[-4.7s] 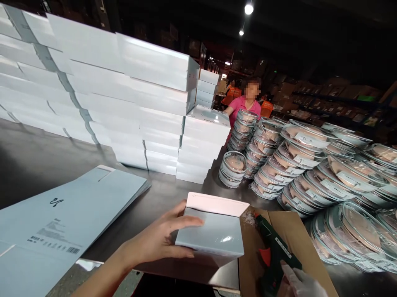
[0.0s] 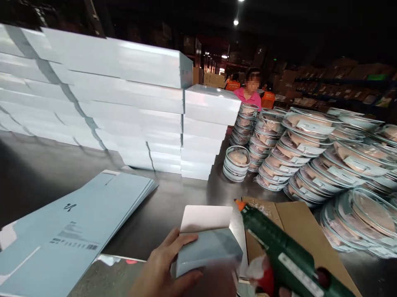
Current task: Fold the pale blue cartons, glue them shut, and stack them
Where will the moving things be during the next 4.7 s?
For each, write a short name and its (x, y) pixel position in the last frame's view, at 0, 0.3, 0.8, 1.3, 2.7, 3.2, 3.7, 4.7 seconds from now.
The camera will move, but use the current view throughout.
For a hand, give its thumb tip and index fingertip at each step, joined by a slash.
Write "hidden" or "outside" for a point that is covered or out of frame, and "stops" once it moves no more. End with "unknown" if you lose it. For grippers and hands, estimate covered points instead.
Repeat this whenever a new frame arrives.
pale blue carton: (208, 252) (210, 252) (208, 257) (211, 265) hidden hidden (222, 248) (207, 244)
green hot glue gun: (288, 256) (287, 251) (285, 246) (284, 241) (284, 241) (284, 241) hidden hidden
oval clear case with beige product: (371, 213) (371, 213) (371, 213) (371, 213) (371, 213) (313, 219) (225, 229) hidden
left hand: (191, 270)/(195, 238) (201, 279)/(208, 244) (188, 274)/(192, 240) (186, 285)/(192, 250) unknown

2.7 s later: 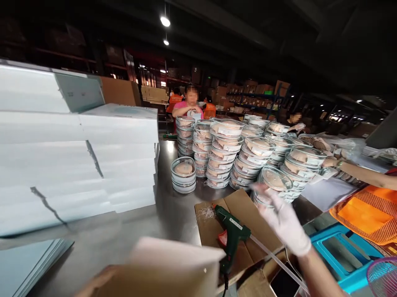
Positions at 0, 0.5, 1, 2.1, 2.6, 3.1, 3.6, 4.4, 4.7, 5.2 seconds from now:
pale blue carton: hidden hidden (156, 264) (147, 272) (147, 253) (156, 244) (157, 251) (149, 265) (147, 262) (158, 248)
green hot glue gun: (233, 229) (233, 229) hidden hidden (231, 207) (222, 217) (211, 230) (186, 235) stops
oval clear case with beige product: (275, 179) (239, 198) (155, 245) hidden hidden hidden hidden hidden hidden hidden

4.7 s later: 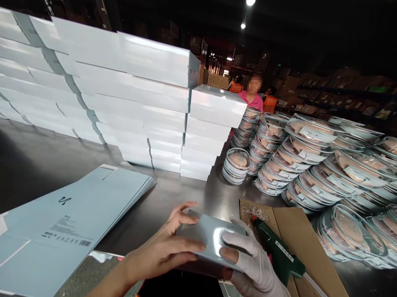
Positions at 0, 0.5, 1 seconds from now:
pale blue carton: (210, 241) (222, 236) (238, 57)
left hand: (193, 253)/(203, 252) (175, 221)/(181, 205) (91, 180)/(76, 177)

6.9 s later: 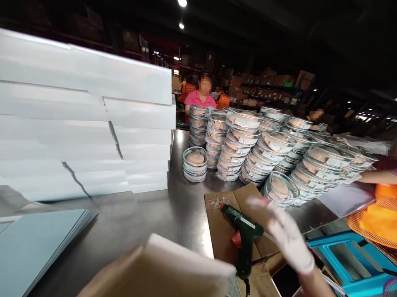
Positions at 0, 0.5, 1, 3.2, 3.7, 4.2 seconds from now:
pale blue carton: hidden hidden (164, 255) (175, 228) (171, 237) (166, 243)
green hot glue gun: (244, 227) (244, 227) hidden hidden (240, 211) (227, 215)
oval clear case with beige product: (280, 188) (246, 203) (159, 240) hidden hidden hidden

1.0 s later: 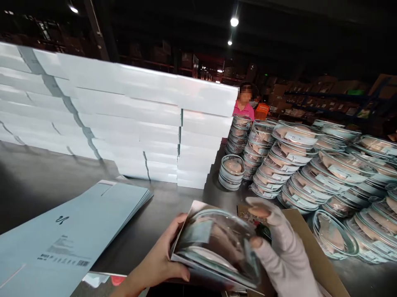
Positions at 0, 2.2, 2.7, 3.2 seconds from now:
pale blue carton: (214, 260) (216, 235) (211, 242) (210, 247)
left hand: (187, 280)/(194, 217) (206, 247)/(210, 221) (192, 257)/(199, 225) (195, 265)/(201, 232)

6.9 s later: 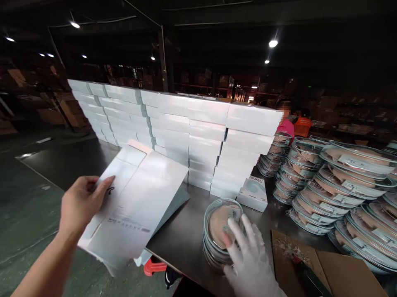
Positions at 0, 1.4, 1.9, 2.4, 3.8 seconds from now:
pale blue carton: (132, 205) (252, 248) (249, 279) outside (237, 296)
green hot glue gun: (310, 280) (310, 280) (310, 280) outside outside
short stack of oval clear cases: (221, 231) (214, 209) stops
left hand: (113, 176)/(103, 183) (224, 261)/(225, 222) unknown
right hand: (232, 256)/(224, 233) (279, 272)/(272, 230) (319, 294)/(327, 254) outside outside

